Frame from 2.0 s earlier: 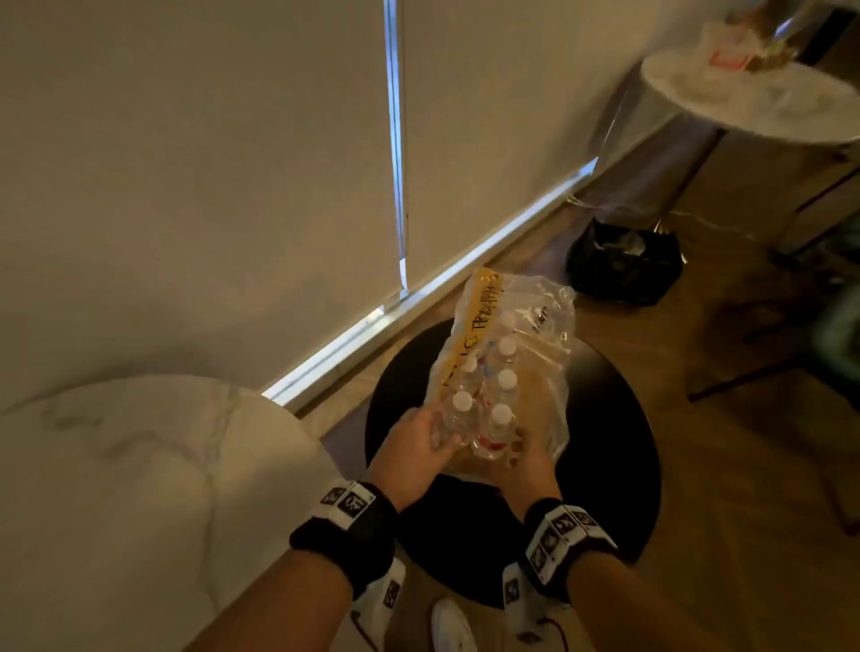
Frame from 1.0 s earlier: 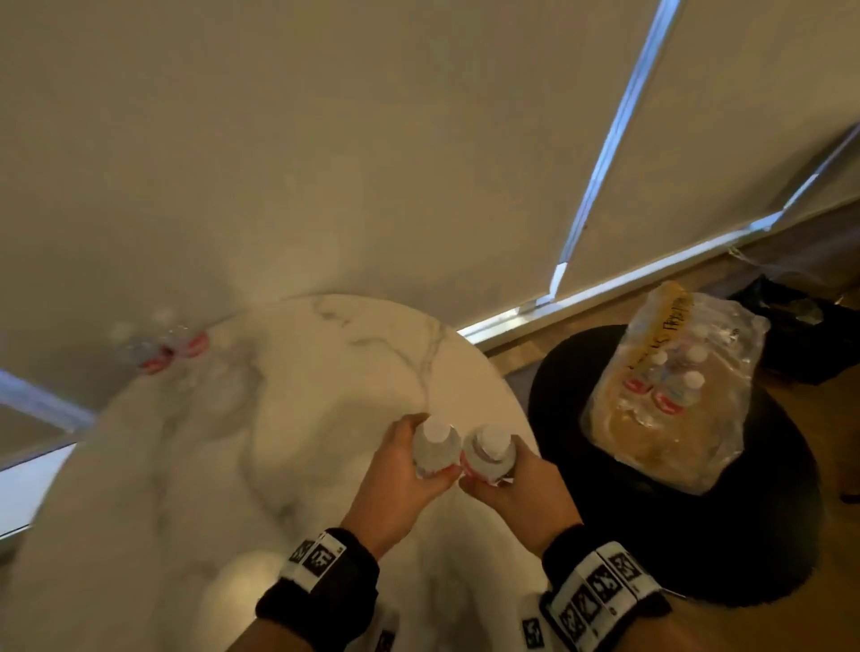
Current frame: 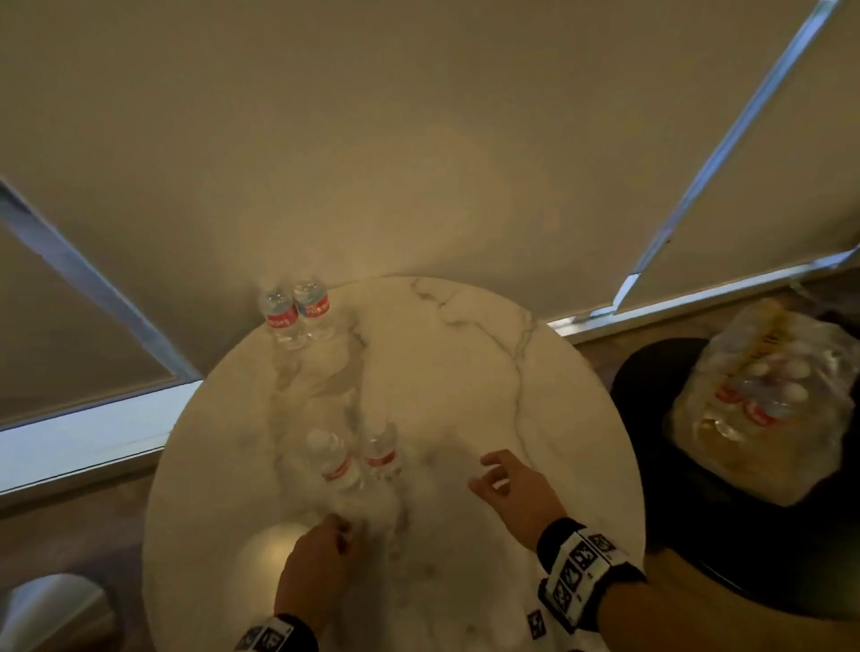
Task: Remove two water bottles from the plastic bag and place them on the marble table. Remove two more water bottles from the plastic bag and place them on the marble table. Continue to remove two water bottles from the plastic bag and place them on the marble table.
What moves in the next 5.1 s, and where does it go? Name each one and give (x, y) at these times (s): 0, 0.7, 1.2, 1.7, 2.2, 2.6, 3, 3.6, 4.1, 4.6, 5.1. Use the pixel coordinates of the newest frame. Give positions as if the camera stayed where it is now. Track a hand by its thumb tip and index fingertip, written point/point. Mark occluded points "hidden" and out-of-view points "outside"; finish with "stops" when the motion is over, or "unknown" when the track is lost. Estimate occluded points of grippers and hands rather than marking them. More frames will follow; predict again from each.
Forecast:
small water bottle with red label: (739, 386) (739, 386) (748, 391) (666, 448) (358, 510) (353, 497) stops
small water bottle with red label: (774, 406) (774, 406) (790, 409) (725, 461) (415, 498) (399, 492) stops
small water bottle with red label: hidden hidden (757, 370) (757, 370) (757, 370) (757, 370) (757, 370) (757, 370) (755, 381) (718, 429) (399, 579)
small water bottle with red label: (789, 374) (789, 374) (789, 374) (789, 374) (789, 374) (789, 374) (789, 374) (789, 380) (792, 394) (781, 439) (469, 570)
left hand: (366, 535)/(358, 536) (762, 412)/(749, 414) (788, 409)/(760, 368) (721, 475)/(684, 432) (396, 523)/(363, 492) (377, 534)/(337, 510) (502, 562)/(496, 573) (769, 402)/(750, 387) (784, 396)/(771, 366) (774, 456)/(745, 417) (446, 605)/(407, 563)
right hand: (469, 481)/(480, 466) (767, 420)/(790, 421) (770, 410)/(778, 402) (703, 487)/(702, 457) (396, 534)/(411, 495) (395, 538)/(418, 485) (635, 503)/(635, 508) (767, 389)/(780, 385) (770, 398)/(781, 383) (760, 456)/(765, 422) (450, 615)/(458, 558)

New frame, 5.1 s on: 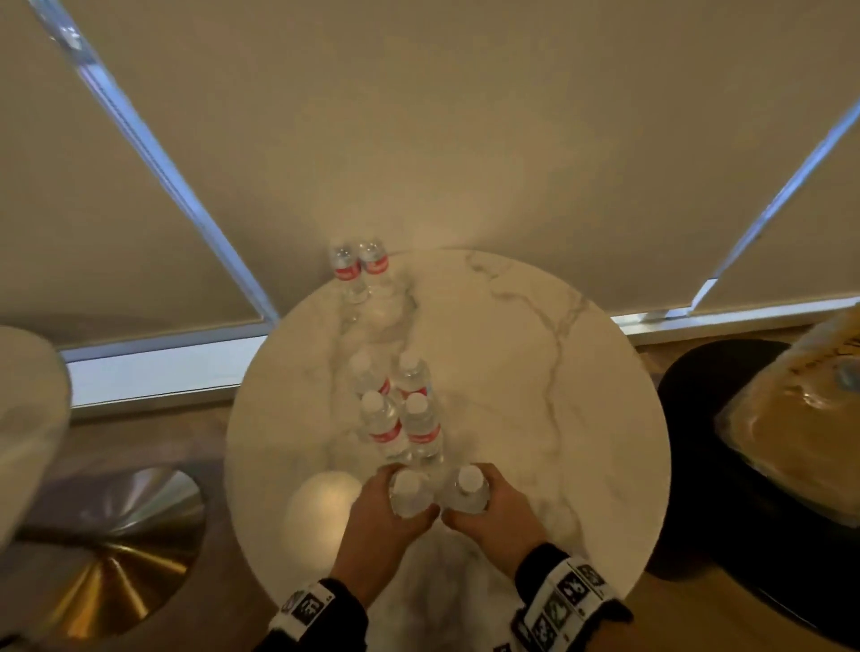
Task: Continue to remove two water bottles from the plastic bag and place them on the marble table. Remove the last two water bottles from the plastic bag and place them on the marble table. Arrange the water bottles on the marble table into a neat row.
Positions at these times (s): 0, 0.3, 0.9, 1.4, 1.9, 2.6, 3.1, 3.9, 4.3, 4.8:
small water bottle with red label: (410, 492) (380, 460) (387, 472) stops
small water bottle with red label: (466, 489) (431, 454) (430, 461) stops
small water bottle with red label: hidden hidden hidden hidden hidden (859, 426) (831, 433) (424, 521) (410, 516) (410, 516)
small water bottle with red label: hidden hidden hidden hidden outside outside outside (472, 509) (448, 501) (448, 501)
left hand: (442, 512)/(415, 474) (409, 473)/(381, 443) (470, 526)/(459, 539) (828, 432)/(823, 438) (836, 387)/(825, 397) (838, 428)/(848, 408) (850, 468)/(833, 420) (447, 541)/(425, 494) (397, 546)/(384, 513) (380, 369)/(366, 346)
right hand: (443, 519)/(459, 479) (406, 473)/(433, 439) (600, 484)/(602, 488) outside (856, 425)/outside outside outside (455, 538)/(465, 487) (511, 508)/(491, 453) (389, 372)/(399, 355)

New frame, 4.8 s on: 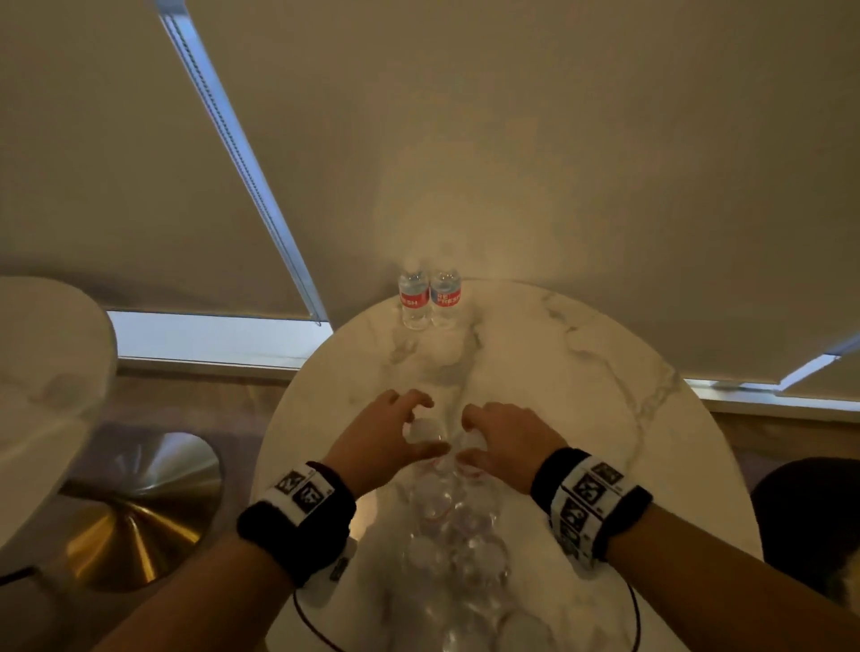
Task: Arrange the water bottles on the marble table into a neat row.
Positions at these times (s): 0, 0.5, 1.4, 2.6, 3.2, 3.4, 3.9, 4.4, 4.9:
small water bottle with red label: (425, 441) (480, 346) (477, 298) (478, 285) stops
small water bottle with red label: (470, 449) (532, 340) (507, 294) stops
small water bottle with red label: (430, 500) (430, 500) (430, 500) (424, 350) (417, 318) (415, 314) stops
small water bottle with red label: (474, 508) (474, 508) (474, 508) (461, 351) (449, 318) stops
small water bottle with red label: (427, 554) (427, 554) (427, 554) (427, 554) (427, 554) (427, 554) (421, 554) (456, 453) (483, 327)
small water bottle with red label: (481, 561) (481, 561) (481, 561) (481, 561) (481, 561) (481, 561) (480, 559) (504, 450) (516, 319)
left hand: (446, 448)/(432, 410) (484, 326)/(489, 311) (477, 274)/(470, 249) (422, 331)/(423, 318) (417, 301)/(416, 278) (411, 311)/(403, 282) (445, 589)/(447, 537) (463, 445)/(467, 422) (493, 308)/(497, 293)
right hand: (456, 454)/(468, 429) (537, 319)/(539, 311) (513, 292)/(528, 260) (460, 333)/(460, 323) (447, 307)/(445, 280) (458, 312)/(461, 287) (485, 593)/(473, 546) (509, 438)/(523, 426) (517, 300)/(531, 297)

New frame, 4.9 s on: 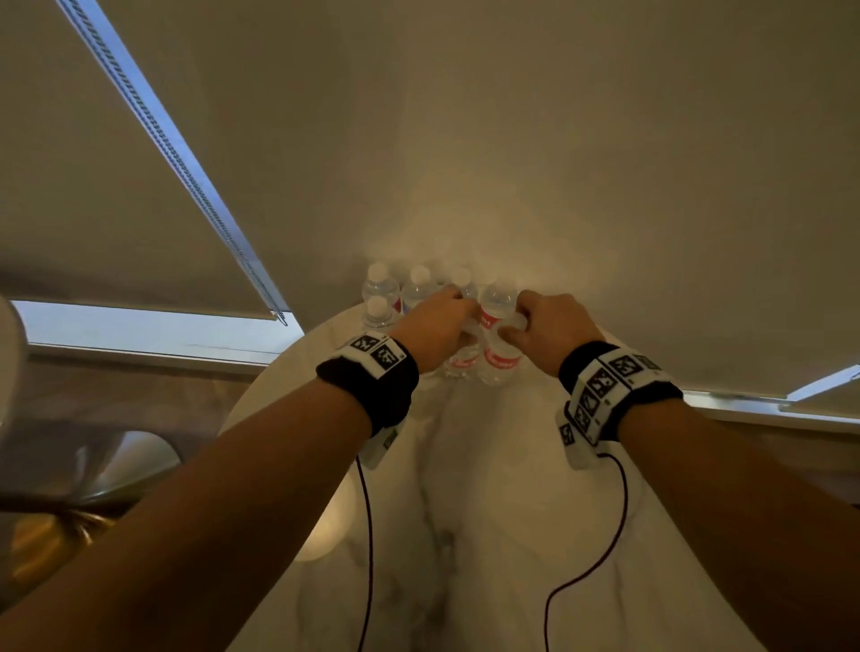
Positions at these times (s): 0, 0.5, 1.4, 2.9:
small water bottle with red label: (464, 350) (460, 343) (453, 336) (453, 336)
small water bottle with red label: (501, 351) (497, 348) (525, 477) hidden
small water bottle with red label: hidden hidden outside (539, 354)
small water bottle with red label: hidden hidden outside (538, 298)
left hand: (474, 337)/(479, 317) (470, 330)/(460, 298) outside (556, 340)/(552, 310)
right hand: (503, 330)/(521, 325) (493, 333)/(523, 313) outside (546, 294)/(544, 283)

